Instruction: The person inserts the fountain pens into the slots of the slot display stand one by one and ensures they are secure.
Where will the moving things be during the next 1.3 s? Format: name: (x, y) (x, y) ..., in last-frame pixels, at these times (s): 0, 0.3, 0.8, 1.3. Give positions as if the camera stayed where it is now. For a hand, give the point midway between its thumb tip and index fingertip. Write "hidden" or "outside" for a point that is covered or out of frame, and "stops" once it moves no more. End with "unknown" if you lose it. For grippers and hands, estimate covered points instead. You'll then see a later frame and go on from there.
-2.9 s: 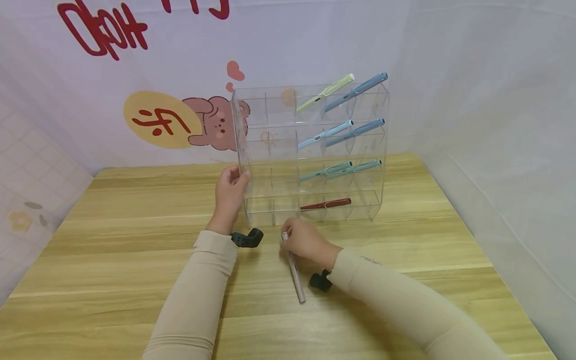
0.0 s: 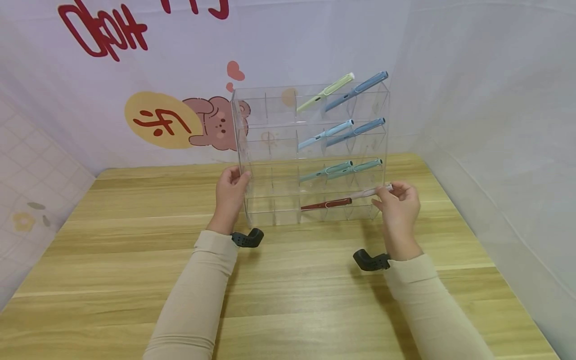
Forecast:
right hand: (386, 186) (379, 189) (373, 193) (373, 196)

